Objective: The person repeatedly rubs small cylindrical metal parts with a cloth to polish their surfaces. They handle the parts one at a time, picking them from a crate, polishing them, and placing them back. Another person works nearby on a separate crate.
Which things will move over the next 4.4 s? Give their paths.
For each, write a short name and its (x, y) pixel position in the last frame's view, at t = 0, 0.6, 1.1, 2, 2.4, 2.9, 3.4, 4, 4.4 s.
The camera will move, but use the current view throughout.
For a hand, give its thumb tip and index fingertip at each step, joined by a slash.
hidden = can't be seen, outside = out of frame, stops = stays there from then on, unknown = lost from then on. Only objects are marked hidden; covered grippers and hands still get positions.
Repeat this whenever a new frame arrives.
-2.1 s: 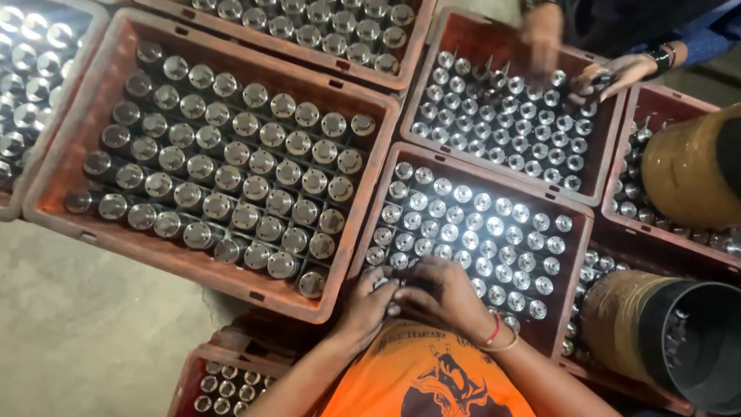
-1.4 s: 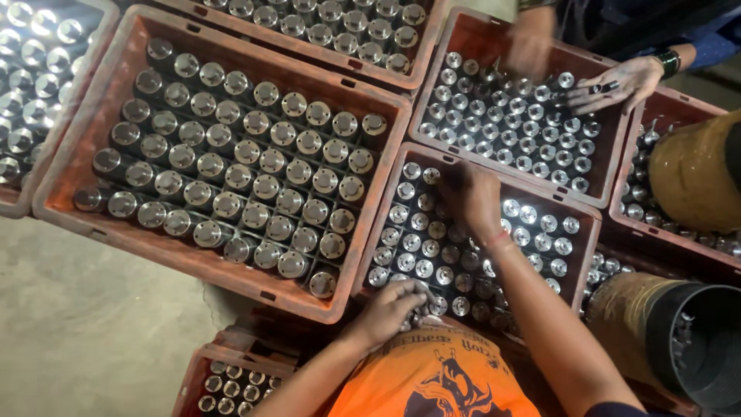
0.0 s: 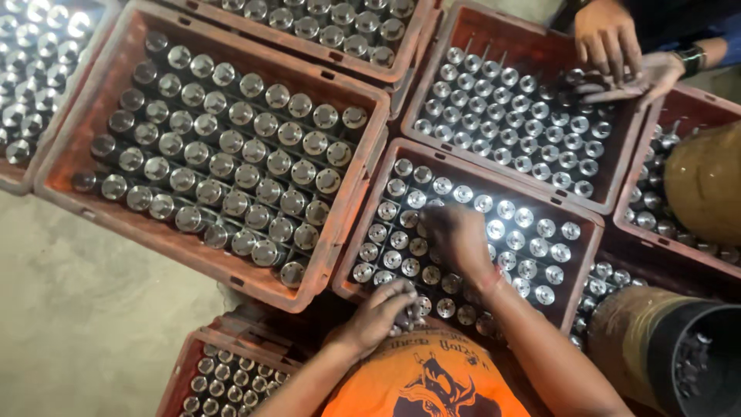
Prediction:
handful of small metal parts: (411, 309) (400, 292) (389, 286) (382, 288) (384, 285) (373, 275) (377, 292) (364, 311) (366, 300)
left hand: (410, 296)/(414, 301) (413, 287)/(414, 296) (394, 266)/(401, 268) (393, 263)/(400, 277) (402, 279)/(402, 297) (391, 274)/(393, 274) (390, 290)/(382, 283) (367, 314)/(365, 309) (377, 301)/(369, 293)
right hand: (421, 225)/(422, 218) (424, 236)/(419, 211) (414, 242)/(417, 239) (394, 270)/(392, 258) (394, 221)/(389, 214) (396, 232)/(384, 205) (386, 291)/(387, 275) (384, 253)/(372, 234) (373, 315)/(379, 307)

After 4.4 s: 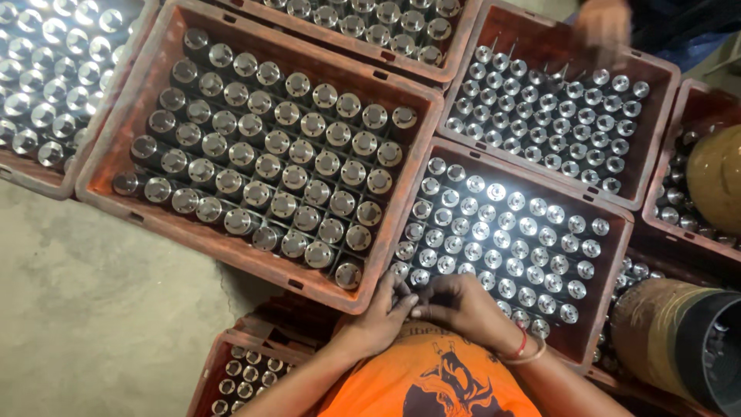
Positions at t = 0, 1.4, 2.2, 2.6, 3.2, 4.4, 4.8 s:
handful of small metal parts: (401, 298) (391, 321) (390, 313) (388, 325) (397, 320) (392, 319) (396, 312)
left hand: (413, 299)/(403, 291) (405, 318)/(401, 318) (405, 313)/(399, 312) (403, 322)/(405, 319) (419, 322)/(419, 319) (415, 326)/(407, 323) (419, 316)/(410, 311)
right hand: (415, 312)/(419, 304) (409, 282)/(402, 262) (411, 283)/(403, 271) (409, 303)/(398, 292) (420, 345)/(418, 327) (431, 314)/(415, 298) (428, 333)/(427, 317)

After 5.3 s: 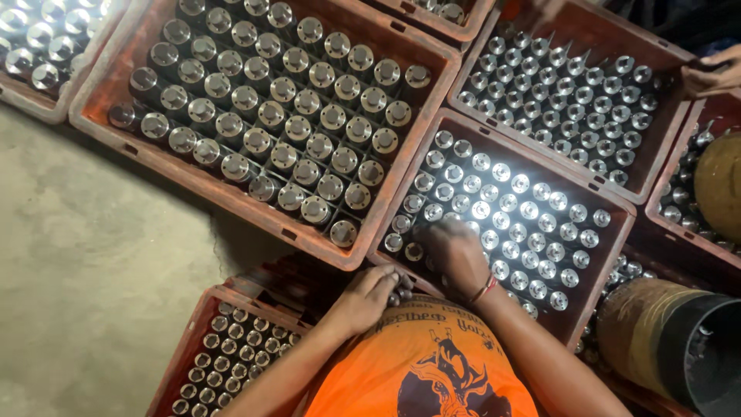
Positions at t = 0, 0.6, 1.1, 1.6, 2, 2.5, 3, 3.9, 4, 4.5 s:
handful of small metal parts: (399, 288) (396, 282) (390, 283) (414, 269) (401, 279) (397, 269) (406, 285) (422, 292) (425, 292) (427, 300)
left hand: (393, 276)/(400, 278) (408, 280)/(413, 285) (412, 285)/(414, 288) (428, 275)/(424, 277) (409, 290)/(408, 286) (417, 275)/(408, 272) (415, 283)/(414, 285) (424, 267)/(420, 261) (427, 268)/(425, 264) (439, 286)/(437, 293)
right hand: (427, 246)/(426, 236) (429, 245)/(427, 232) outside (447, 272)/(445, 263) (447, 222)/(442, 212) (430, 269)/(423, 257) (435, 240)/(433, 231) (434, 279)/(433, 267) (442, 269)/(437, 260) (453, 247)/(452, 241)

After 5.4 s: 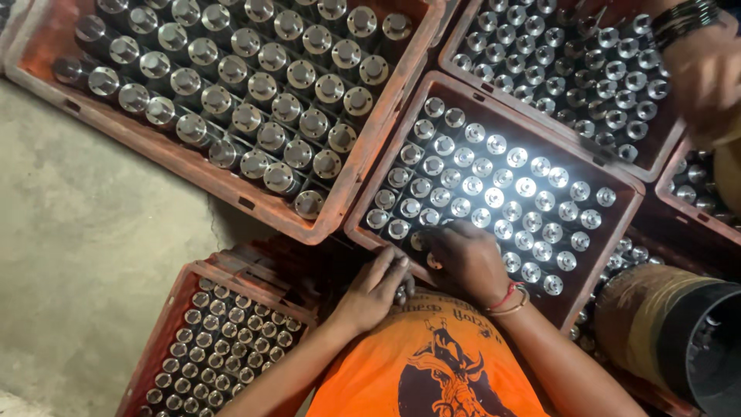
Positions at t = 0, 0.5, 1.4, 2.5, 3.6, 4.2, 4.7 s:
handful of small metal parts: (401, 287) (402, 282) (412, 280) (414, 282) (422, 256) (406, 230) (405, 219)
left hand: (407, 262)/(408, 271) (406, 266)/(409, 269) (417, 279)/(416, 277) (417, 273)/(426, 275) (428, 250)/(432, 255) (417, 235)/(420, 234) (420, 216)/(415, 213)
right hand: (427, 256)/(429, 241) (432, 260)/(422, 249) (447, 214)/(444, 210) (455, 196)/(450, 184) (472, 173)/(468, 161) (467, 176)/(464, 151) (436, 197)/(431, 191)

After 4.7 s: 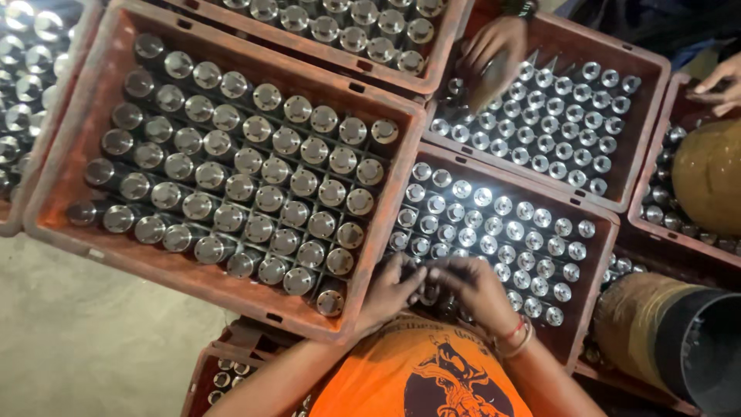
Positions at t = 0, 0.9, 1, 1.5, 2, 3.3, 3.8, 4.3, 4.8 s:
handful of small metal parts: (412, 279) (416, 281) (419, 287) (424, 294) (428, 281) (424, 293) (426, 298) (432, 302) (442, 308)
left hand: (426, 274)/(420, 271) (428, 274)/(428, 274) (429, 280)/(431, 276) (425, 292)/(432, 291) (438, 281)/(438, 273) (431, 292)/(435, 281) (436, 297)/(433, 289) (436, 293)/(437, 294) (459, 303)/(451, 311)
right hand: (440, 262)/(434, 255) (444, 247)/(448, 236) (440, 264)/(436, 260) (489, 207)/(487, 194) (453, 260)/(455, 258) (466, 262)/(470, 240) (459, 274)/(459, 264) (472, 273)/(467, 251) (476, 289)/(474, 280)

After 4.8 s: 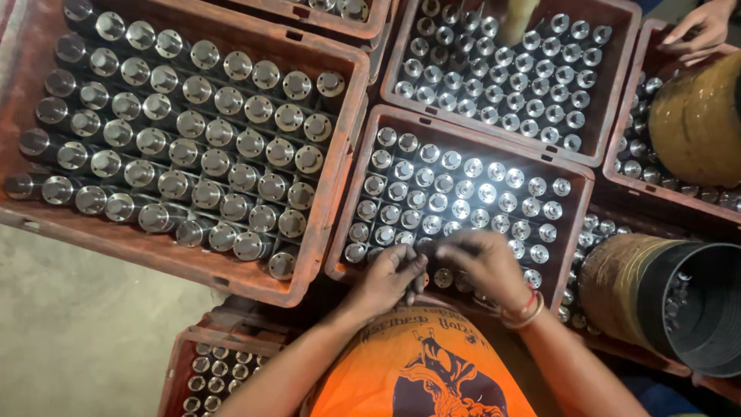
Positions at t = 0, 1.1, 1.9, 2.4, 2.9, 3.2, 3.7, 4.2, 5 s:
handful of small metal parts: (411, 269) (431, 245) (420, 265) (426, 263) (422, 271) (418, 269) (405, 266) (389, 272) (410, 268)
left hand: (427, 262)/(420, 272) (444, 230)/(445, 238) (424, 266)/(422, 238) (429, 268)/(426, 242) (425, 264)/(429, 261) (430, 263)/(433, 253) (424, 267)/(413, 250) (390, 277)/(400, 266) (425, 272)/(415, 238)
right hand: (443, 245)/(441, 237) (460, 225)/(463, 212) (454, 222)/(460, 204) (453, 254)/(453, 240) (476, 222)/(466, 208) (468, 229)/(473, 215) (438, 251)/(434, 241) (442, 243)/(431, 228) (459, 253)/(453, 236)

